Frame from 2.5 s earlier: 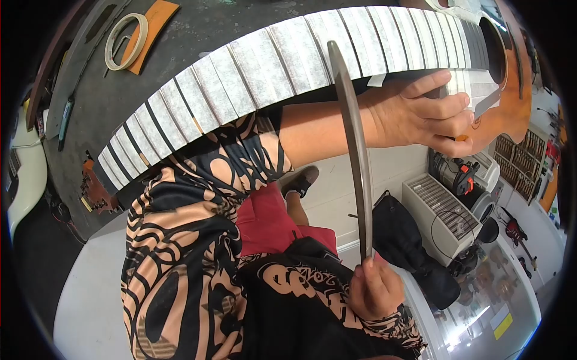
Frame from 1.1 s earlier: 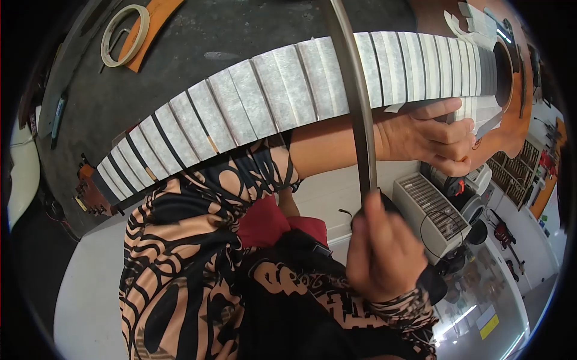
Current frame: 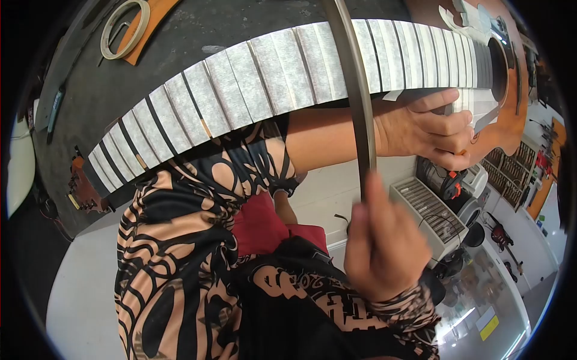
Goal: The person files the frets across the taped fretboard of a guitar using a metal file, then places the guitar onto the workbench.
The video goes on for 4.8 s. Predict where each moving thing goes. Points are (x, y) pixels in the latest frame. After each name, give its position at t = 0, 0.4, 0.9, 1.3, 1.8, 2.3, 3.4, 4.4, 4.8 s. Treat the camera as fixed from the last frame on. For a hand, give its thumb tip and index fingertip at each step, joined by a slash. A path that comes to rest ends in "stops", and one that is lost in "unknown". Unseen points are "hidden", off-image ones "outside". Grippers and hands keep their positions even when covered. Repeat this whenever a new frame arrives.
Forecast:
long metal file with wooden handle: (360, 99) (352, 60) (377, 145) (356, 154) (352, 70) (355, 94) (404, 144) (347, 77) (348, 125)
right hand: (360, 217)/(366, 178) (365, 164)/(359, 109) (367, 258)/(378, 237) (354, 265)/(363, 253) (366, 160)/(367, 109) (361, 188)/(361, 147) (378, 253)/(390, 232) (349, 177)/(357, 128) (355, 237)/(362, 208)

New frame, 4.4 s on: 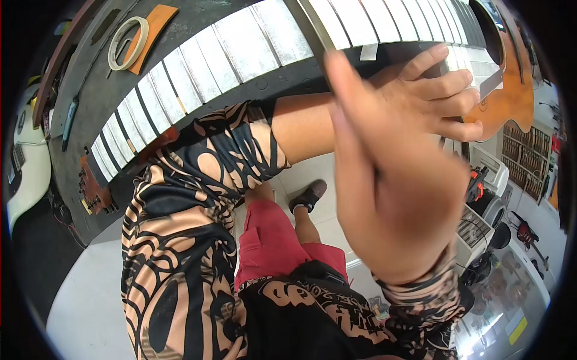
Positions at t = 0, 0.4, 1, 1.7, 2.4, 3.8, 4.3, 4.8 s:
long metal file with wooden handle: (323, 45) (344, 105) (344, 85) (358, 97) (363, 169) (343, 45) (404, 139) (348, 160)
left hand: (436, 100)/(463, 120) (444, 105)/(465, 126) (449, 111)/(474, 129) (461, 120)/(480, 132) (460, 118)/(478, 132) (455, 113)/(475, 131) (452, 109)/(469, 129) (450, 110)/(470, 130)
right hand: (349, 155)/(341, 91) (368, 232)/(369, 191) (367, 214)/(369, 171) (380, 235)/(390, 193) (377, 275)/(382, 258) (381, 158)/(373, 93) (395, 248)/(405, 221) (367, 278)/(372, 255)

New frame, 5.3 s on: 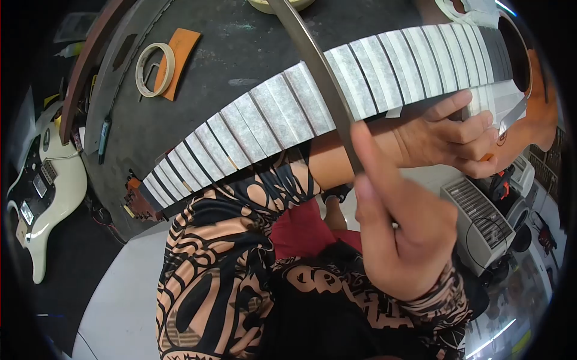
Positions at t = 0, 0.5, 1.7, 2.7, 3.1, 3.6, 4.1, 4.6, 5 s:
long metal file with wooden handle: (335, 103) (336, 106) (338, 111) (401, 137) (374, 150) (360, 156) (346, 153) (344, 145) (342, 132)
left hand: (464, 126)/(482, 154) (469, 135)/(486, 152) (463, 128)/(483, 151) (460, 129)/(478, 152) (452, 121)/(469, 143) (444, 110)/(461, 139) (446, 115)/(464, 140) (455, 129)/(473, 147) (454, 127)/(474, 146)
right hand: (372, 200)/(364, 147) (368, 224)/(367, 180) (360, 213)/(355, 163) (393, 248)/(407, 198) (378, 261)/(379, 218) (368, 245)/(381, 184) (359, 256)/(362, 217) (361, 253)/(358, 221) (351, 254)/(351, 227)

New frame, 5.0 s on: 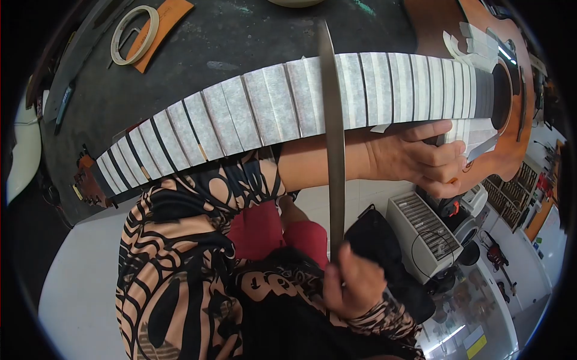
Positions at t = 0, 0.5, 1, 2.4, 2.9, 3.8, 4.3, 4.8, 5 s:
long metal file with wooden handle: (335, 144) (333, 135) (331, 127) (337, 135) (394, 177) (343, 133) (347, 174) (347, 154) (348, 164)
right hand: (328, 263)/(336, 240) (332, 227)/(344, 188) (337, 219)/(345, 171) (346, 207)/(356, 161) (374, 260)/(391, 214) (346, 220)/(345, 176) (338, 275)/(343, 258) (343, 260)/(350, 237) (345, 269)/(350, 247)

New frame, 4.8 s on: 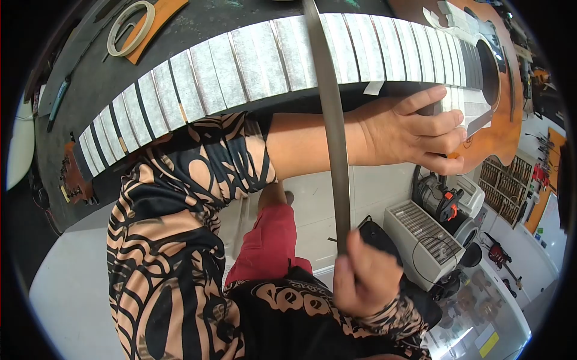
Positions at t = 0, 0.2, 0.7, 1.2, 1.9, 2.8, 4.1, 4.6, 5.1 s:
long metal file with wooden handle: (335, 135) (337, 149) (339, 154) (334, 115) (341, 167) (321, 74) (367, 140) (334, 170) (329, 159)
left hand: (430, 133)/(453, 157) (431, 136)/(453, 157) (430, 135)/(454, 157) (432, 136)/(453, 157) (432, 141)/(454, 156) (430, 138)/(450, 155) (439, 146)/(457, 159) (436, 139)/(453, 160) (438, 142)/(455, 160)
right hand: (341, 257)/(347, 225) (344, 268)/(347, 239) (344, 274)/(345, 243) (345, 246)/(348, 203) (339, 278)/(344, 252) (341, 190)/(339, 125) (356, 275)/(373, 248) (344, 284)/(355, 261) (346, 271)/(355, 248)

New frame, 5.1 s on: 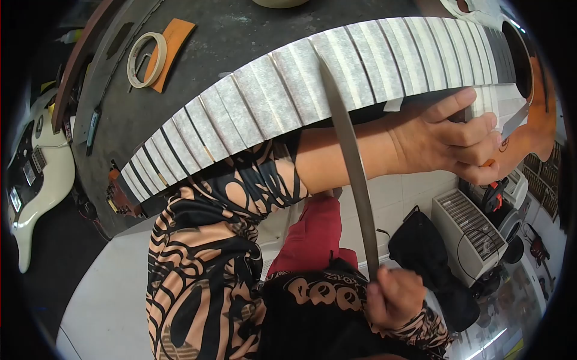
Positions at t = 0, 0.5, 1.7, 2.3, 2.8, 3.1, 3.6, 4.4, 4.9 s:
long metal file with wooden handle: (354, 166) (416, 135) (368, 163) (406, 174) (380, 108) (421, 173) (424, 180) (331, 91) (334, 124)
left hand: (469, 138)/(486, 161) (464, 134)/(476, 161) (456, 127)/(471, 152) (463, 131)/(481, 154) (475, 132)/(489, 148) (477, 133)/(492, 147) (475, 133)/(488, 151) (463, 146)/(484, 171) (461, 128)/(483, 156)
right hand: (370, 276)/(375, 257) (408, 195)/(425, 107) (382, 257)/(375, 217) (382, 274)/(383, 242) (369, 158)/(398, 97) (375, 266)/(397, 222) (370, 276)/(405, 230) (345, 146)/(357, 82) (353, 216)/(354, 164)

